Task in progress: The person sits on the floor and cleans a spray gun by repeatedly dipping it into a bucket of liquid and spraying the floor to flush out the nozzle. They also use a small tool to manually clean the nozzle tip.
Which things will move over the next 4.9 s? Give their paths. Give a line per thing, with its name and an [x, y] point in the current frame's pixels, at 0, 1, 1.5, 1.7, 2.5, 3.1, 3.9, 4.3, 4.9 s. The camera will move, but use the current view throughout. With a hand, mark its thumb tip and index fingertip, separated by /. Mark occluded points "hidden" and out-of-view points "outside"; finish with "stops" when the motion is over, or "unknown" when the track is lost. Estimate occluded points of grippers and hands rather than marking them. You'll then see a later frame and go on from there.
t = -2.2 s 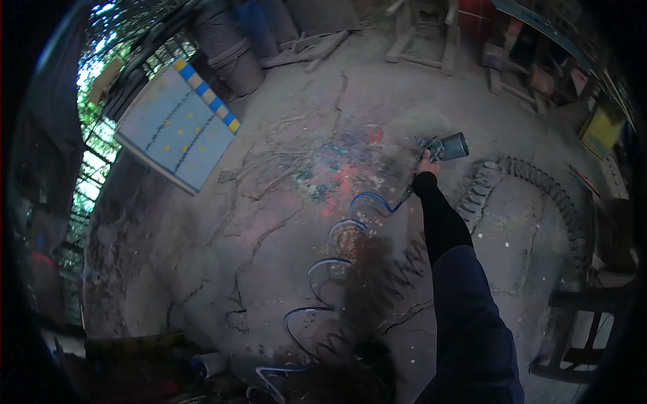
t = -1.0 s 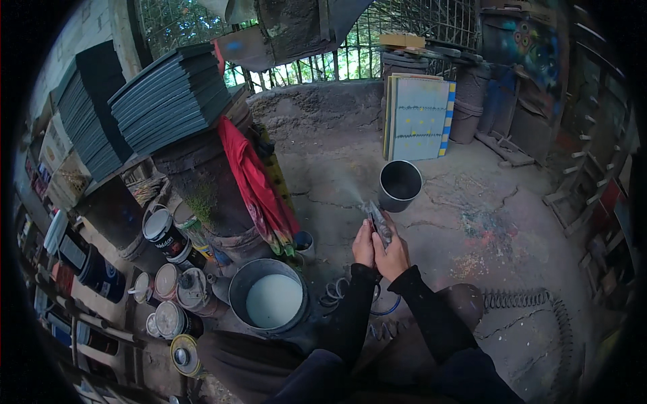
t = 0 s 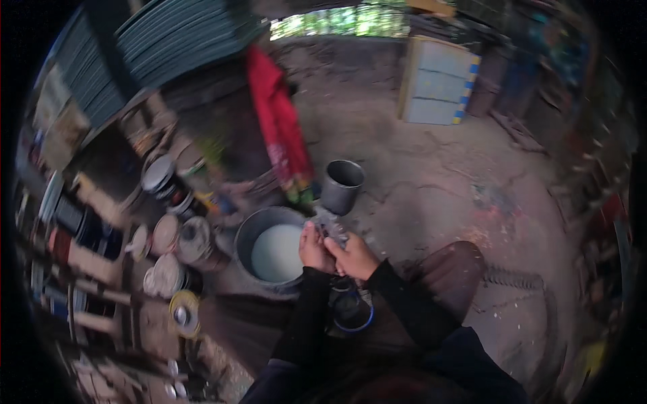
metal spray gun: [329, 224] [280, 263] [288, 266] [288, 266] [288, 271] [288, 271] [285, 271] [274, 274] [265, 271]
metal paint cup: [342, 186] [276, 234] [280, 236] [280, 237] [278, 239] [277, 240] [274, 240] [266, 244] [259, 245]
blue coiled air hose: [352, 309] [323, 318] [332, 320] [332, 319] [335, 319] [336, 318] [336, 318] [336, 322] [330, 323]
left hand: [304, 227]/[310, 227] [265, 271]/[270, 279] [274, 263]/[276, 271] [277, 265]/[275, 271] [282, 274]/[276, 268] [290, 279]/[278, 268] [282, 277]/[275, 273] [276, 277]/[274, 277] [270, 284]/[266, 279]
right hand: [325, 241]/[325, 235] [277, 267]/[282, 266] [290, 278]/[287, 260] [291, 278]/[286, 258] [292, 279]/[285, 260] [293, 280]/[285, 260] [291, 280]/[282, 260] [286, 284]/[276, 264] [279, 285]/[269, 263]

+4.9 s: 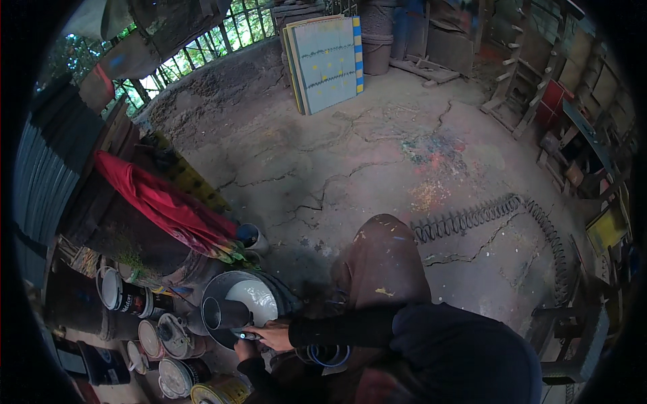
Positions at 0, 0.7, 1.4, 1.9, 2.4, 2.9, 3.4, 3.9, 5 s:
metal spray gun: [244, 334] [244, 350] [246, 346] [245, 344] [248, 346] [246, 346] [247, 347] [243, 332] [341, 211]
metal paint cup: [224, 314] [233, 326] [242, 322] [244, 325] [244, 327] [244, 326] [242, 324] [230, 293] [374, 160]
blue coiled air hose: [327, 353] [317, 381] [313, 389] [313, 386] [316, 386] [317, 384] [318, 383] [325, 369] hidden
left hand: [257, 342]/[251, 338] [227, 367]/[222, 365] [225, 356]/[215, 353] [225, 352]/[217, 352] [228, 352]/[217, 352] [229, 353]/[217, 353] [228, 356]/[217, 356] [232, 347]/[231, 337] [312, 292]/[315, 290]
right hand: [261, 344]/[241, 328] [247, 338]/[248, 356] [251, 334]/[256, 355] [252, 331]/[256, 354] [253, 336]/[255, 352] [252, 335]/[259, 356] [251, 335]/[256, 360] [263, 346]/[264, 347] [344, 239]/[333, 244]

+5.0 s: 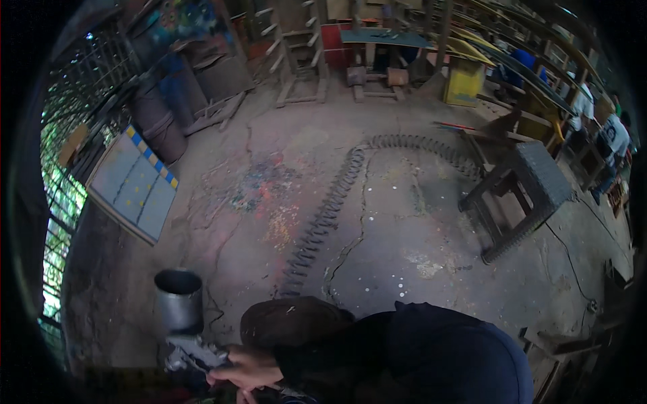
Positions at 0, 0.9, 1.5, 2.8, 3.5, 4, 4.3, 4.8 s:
metal spray gun: [195, 355] [294, 159] [245, 151] [175, 321] [166, 334] outside outside outside
metal paint cup: [180, 300] [308, 150] [257, 142] [168, 301] [157, 306] outside outside hidden
blue coiled air hose: hidden [260, 241] [227, 236] [242, 392] outside outside outside outside
left hand: [254, 399]/[259, 393] [246, 331]/[265, 333] [219, 298]/[239, 300] outside outside outside outside outside
right hand: [213, 372]/[215, 376] [298, 157]/[295, 169] [244, 151]/[248, 162] [172, 321]/[184, 330] [162, 329]/[171, 336] outside outside outside

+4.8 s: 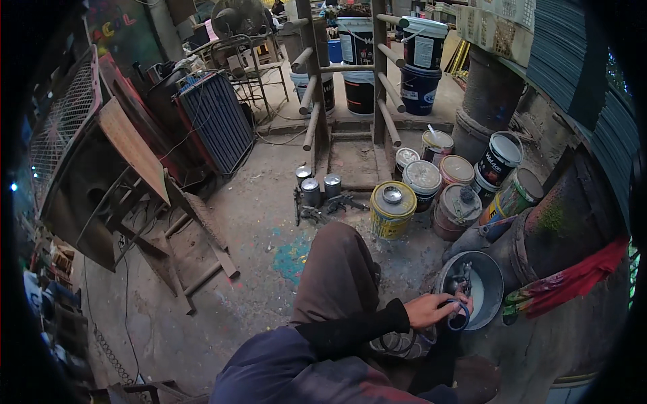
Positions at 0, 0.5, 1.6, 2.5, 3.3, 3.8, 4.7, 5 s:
metal spray gun: [460, 282] [458, 298] [449, 313] stops
blue coiled air hose: [445, 321] [431, 324] [391, 362] stops
left hand: [456, 304]/[455, 299] [440, 300]/[440, 297] [445, 294]/[439, 304] [442, 293]/[436, 306] stops
right hand: [470, 286]/[462, 285] [467, 295]/[460, 297] [442, 317]/[445, 316] stops

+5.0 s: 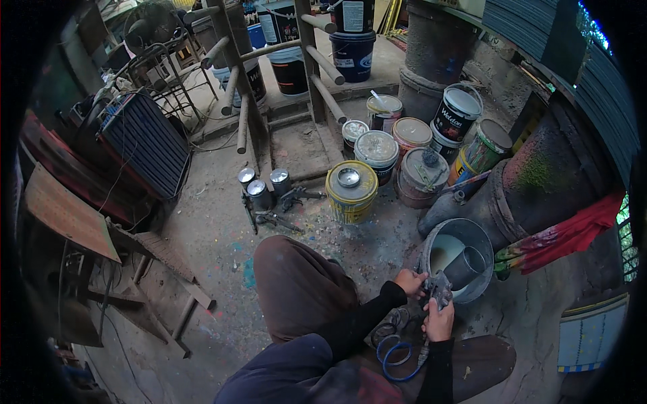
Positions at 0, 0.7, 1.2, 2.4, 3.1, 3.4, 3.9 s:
metal spray gun: [438, 289] [433, 277] [451, 276] [451, 280] [413, 257] stops
metal paint cup: [464, 268] [457, 256] [461, 260] [461, 266] [439, 265] [438, 267] [429, 265]
blue coiled air hose: [397, 357] [395, 351] [401, 349] [396, 355] [388, 324] stops
left hand: [427, 273]/[421, 286] [416, 262]/[412, 269] [449, 264]/[450, 246] [445, 268]/[448, 252] [406, 247]/[417, 240] [405, 247]/[415, 238] [406, 249]/[413, 243]
right hand: [433, 301]/[435, 296] [431, 289]/[430, 289] [465, 284]/[446, 290] [461, 290]/[446, 287] [401, 289]/[412, 276] [401, 288]/[411, 275] [395, 287]/[405, 276]

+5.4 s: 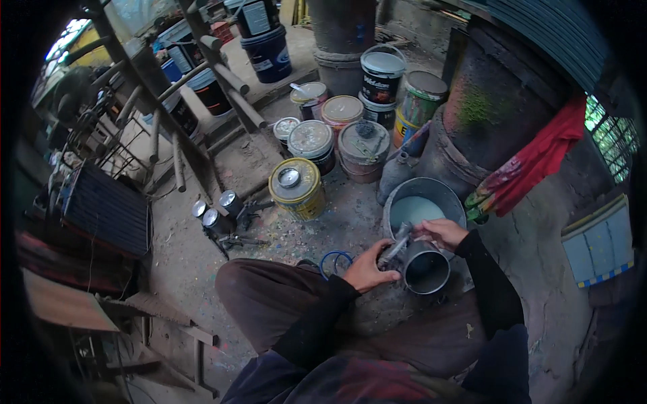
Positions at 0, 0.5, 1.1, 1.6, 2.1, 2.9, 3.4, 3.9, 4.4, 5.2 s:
metal spray gun: [395, 248] [409, 242] [421, 240] [421, 229] [411, 226] [408, 222] [410, 223] [406, 226] [402, 224] [376, 220]
metal paint cup: [426, 271] [432, 270] [426, 267] [432, 252] [424, 243] [428, 227] [425, 235] stops
blue coiled air hose: [337, 266] [345, 252] [341, 276] [359, 273] [368, 267] [364, 265] [367, 268] [365, 271] [377, 277] [396, 286]
left hand: [398, 277]/[389, 242] [412, 285]/[402, 233] [418, 282]/[416, 226] [424, 245]/[418, 216] [414, 245]/[410, 219] [404, 241]/[400, 219] [411, 241]/[405, 219] [407, 241]/[401, 220] [405, 241]/[401, 223] [355, 220]/[381, 229]
right hand: [423, 224]/[414, 230] [422, 238]/[421, 247] [433, 236]/[437, 233] [437, 222]/[437, 218] [431, 220]/[426, 218] [429, 222]/[432, 214] [427, 223]/[432, 214] [428, 217]/[425, 217] [425, 222]/[428, 217] [430, 226]/[431, 218]

